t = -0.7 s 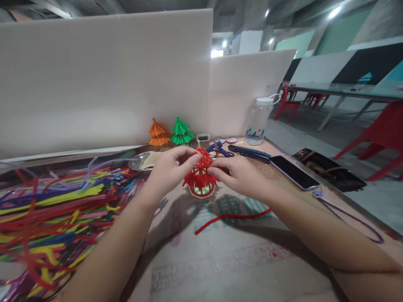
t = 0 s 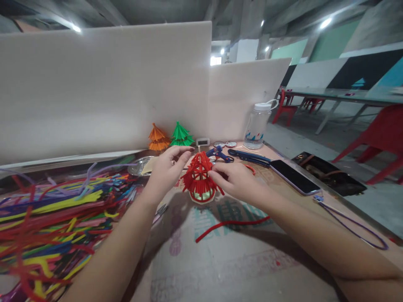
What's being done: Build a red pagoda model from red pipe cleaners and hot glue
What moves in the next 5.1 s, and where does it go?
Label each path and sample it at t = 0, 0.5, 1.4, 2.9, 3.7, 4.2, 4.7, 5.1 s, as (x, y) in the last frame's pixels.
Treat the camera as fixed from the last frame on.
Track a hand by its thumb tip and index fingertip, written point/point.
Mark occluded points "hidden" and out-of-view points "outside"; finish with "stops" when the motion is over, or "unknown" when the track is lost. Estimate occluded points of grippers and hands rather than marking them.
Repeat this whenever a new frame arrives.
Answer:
red pipe-cleaner pagoda: (201, 178) (203, 178) (190, 186) stops
blue hot glue gun: (219, 154) (219, 154) (217, 150) (219, 165) (219, 168) (219, 168) (220, 167) (222, 165)
short red pipe cleaner piece: (220, 189) (225, 190) (216, 196) stops
left hand: (191, 153)/(193, 151) (199, 161)/(198, 155) (189, 154)/(192, 156) (189, 155)/(189, 157) stops
right hand: (209, 173)/(216, 184) (219, 178)/(229, 184) (220, 159)/(219, 154) (213, 174)/(224, 175) (210, 177)/(213, 167) (211, 178)/(214, 169) (211, 177)/(216, 171) (215, 175)/(218, 172)

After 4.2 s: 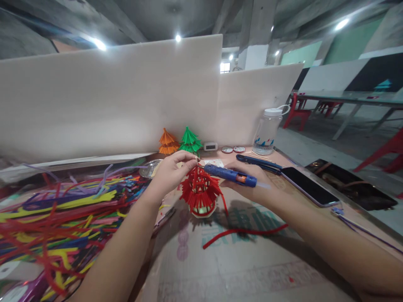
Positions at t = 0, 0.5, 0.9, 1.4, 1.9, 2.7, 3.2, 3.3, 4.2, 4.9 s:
blue hot glue gun: (230, 175) (230, 174) (233, 173) (237, 171) (234, 176) (233, 176) (234, 175) (234, 175) (233, 173) (230, 172)
right hand: (219, 183)/(223, 175) (219, 183)/(224, 177) (224, 181)/(227, 178) (233, 185)/(222, 173) (230, 190)/(221, 177) (229, 190)/(223, 180) (229, 188)/(222, 176) (229, 188)/(223, 177) (227, 185)/(222, 172) (220, 180)/(221, 168)

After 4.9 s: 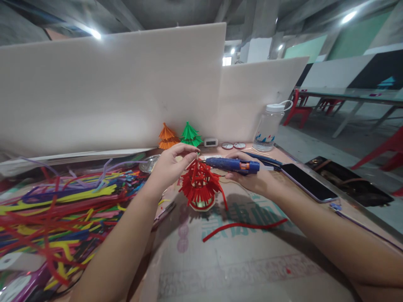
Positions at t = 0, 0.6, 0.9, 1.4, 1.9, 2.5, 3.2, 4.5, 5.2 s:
blue hot glue gun: (233, 165) (232, 167) (233, 168) hidden (232, 148) (224, 155) stops
short red pipe cleaner piece: (224, 197) (224, 197) (225, 197) (224, 198) (224, 198) (225, 198) (225, 152) (225, 194) (209, 171)
left hand: (197, 153)/(199, 153) (197, 153)/(198, 153) (197, 154)/(198, 153) (197, 153)/(198, 153) (197, 153)/(198, 153) (198, 153)/(199, 151) (196, 150)/(199, 149) (206, 158)/(204, 165) (196, 151)/(198, 153)
right hand: (221, 175)/(222, 164) (222, 175)/(223, 162) (223, 176)/(224, 162) (225, 173)/(227, 162) (228, 154)/(229, 152) (233, 159)/(235, 159) (227, 158)/(229, 160) (210, 177)/(211, 183) (208, 174)/(217, 184)

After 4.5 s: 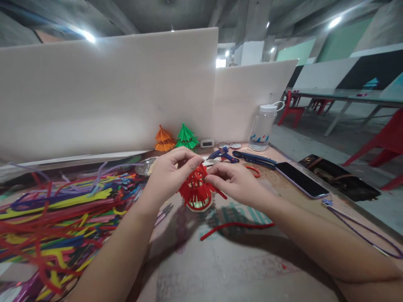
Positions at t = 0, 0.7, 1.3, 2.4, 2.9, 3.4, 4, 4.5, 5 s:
short red pipe cleaner piece: (220, 193) (205, 171) (203, 171) (214, 197) (210, 196) (207, 175) stops
left hand: (201, 158)/(200, 165) (192, 152)/(194, 154) stops
right hand: (206, 177)/(207, 183) (204, 174)/(213, 184) (202, 172)/(210, 183) (198, 175)/(206, 184) (200, 187)/(208, 196) (194, 194)/(202, 199) (192, 196)/(205, 195) (203, 186)/(210, 195) (203, 189)/(210, 197)

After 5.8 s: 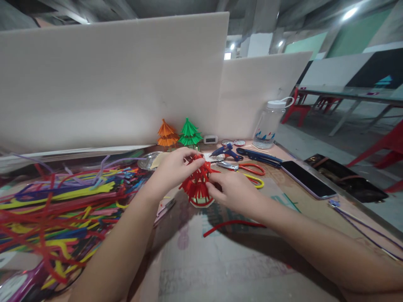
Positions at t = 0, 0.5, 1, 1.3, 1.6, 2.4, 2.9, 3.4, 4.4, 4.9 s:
red pipe-cleaner pagoda: (199, 180) (198, 181) (199, 180) (199, 180) (199, 180) (204, 179) (206, 175) stops
yellow-handled scissors: (249, 179) (249, 179) (249, 179) (249, 179) (249, 179) hidden hidden hidden hidden (257, 168)
left hand: (204, 159)/(203, 162) (204, 158)/(201, 155) (203, 159)/(201, 156) (204, 159)/(201, 156) (204, 162)/(202, 157) (200, 185)/(205, 169) (203, 179)/(207, 157) (207, 176)/(211, 159) (195, 204)/(197, 184) (203, 193)/(203, 182)
right hand: (208, 184)/(213, 191) (206, 185)/(211, 192) (208, 184)/(213, 192) (207, 183)/(214, 192) (210, 183)/(216, 192) (215, 169)/(206, 162) (212, 174)/(210, 171) (212, 173)/(210, 171) unknown

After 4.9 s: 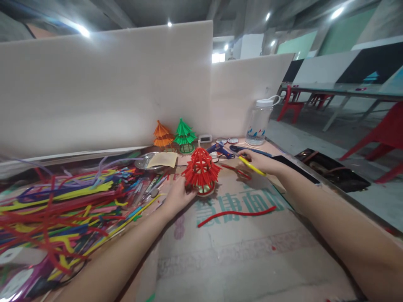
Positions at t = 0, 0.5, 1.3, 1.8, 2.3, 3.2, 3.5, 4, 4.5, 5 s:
red pipe-cleaner pagoda: (202, 172) (194, 160) (200, 162) (202, 163) (201, 164) (192, 174) (193, 174) (193, 174) (195, 173) (196, 168)
yellow-handled scissors: (246, 162) (252, 167) (243, 173) (241, 173) (239, 174) (232, 175) stops
left hand: (197, 188)/(197, 178) (182, 174)/(181, 164) (186, 178)/(186, 167) (187, 179)/(186, 168) (189, 179)/(187, 169) (185, 184)/(190, 182) (187, 185)/(191, 181) (179, 173)/(178, 157) (191, 192)/(193, 181) (192, 185)/(191, 180)
right hand: (237, 163)/(236, 156) (243, 175)/(237, 169) (235, 183)/(229, 176) (233, 184)/(229, 177) (229, 184)/(226, 178) (232, 174)/(227, 163) (230, 175)/(226, 164) (228, 171)/(226, 166) stops

